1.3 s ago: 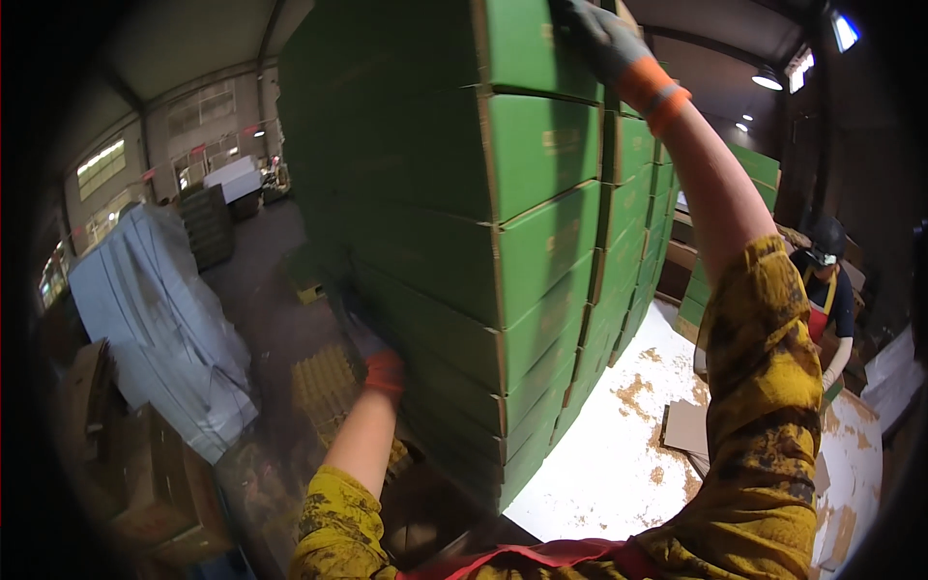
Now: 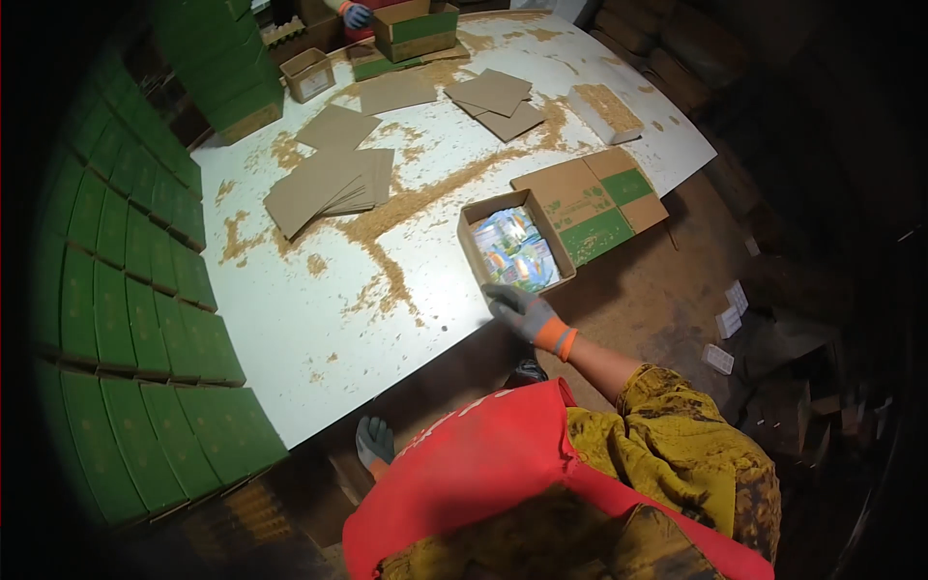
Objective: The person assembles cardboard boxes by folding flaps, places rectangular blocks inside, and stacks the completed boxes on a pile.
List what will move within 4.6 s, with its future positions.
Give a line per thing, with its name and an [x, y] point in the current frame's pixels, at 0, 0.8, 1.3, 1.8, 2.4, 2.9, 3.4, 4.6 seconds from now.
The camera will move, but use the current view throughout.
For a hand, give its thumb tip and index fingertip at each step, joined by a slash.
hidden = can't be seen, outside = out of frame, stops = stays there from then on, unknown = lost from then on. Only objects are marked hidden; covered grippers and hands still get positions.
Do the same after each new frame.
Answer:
small open cardboard box of colorful leaflets: [515, 244] [406, 315] stops
brown and green folding cardboard box: [592, 203] [574, 209] [583, 161] [614, 128] [615, 113] [586, 158] [587, 164] [526, 202]
left hand: [361, 427]/[365, 412] [387, 357]/[355, 356] [485, 208]/[469, 212] [540, 159]/[532, 144] [531, 123]/[511, 123] [547, 153]/[545, 163] [546, 159]/[517, 171] [459, 200]/[449, 208]
right hand: [499, 308]/[490, 287] [609, 195]/[620, 175] [610, 157]/[613, 147] [639, 130]/[652, 113] [646, 175]/[648, 164] [605, 184]/[595, 159] [601, 125]/[587, 138] [665, 200]/[673, 186]

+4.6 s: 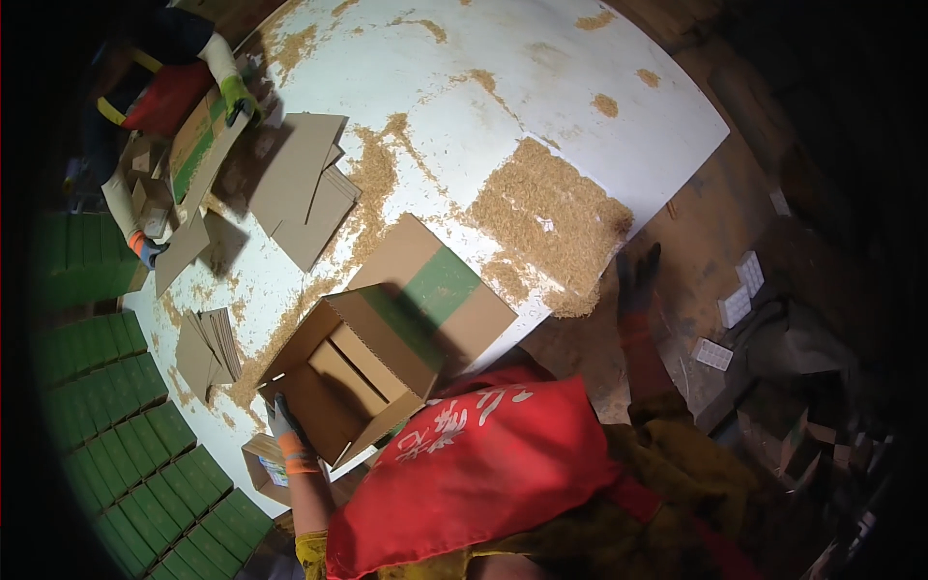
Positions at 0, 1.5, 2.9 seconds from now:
brown and green folding cardboard box: [348, 370] [375, 349] [375, 349]
white foam block covered in sawdust: [551, 222] [381, 344] [362, 364]
left hand: [280, 393]/[282, 386] [290, 376]/[290, 359] [305, 462]/[297, 462]
right hand: [608, 272]/[626, 249] [409, 352]/[421, 314] [265, 230]/[252, 217]

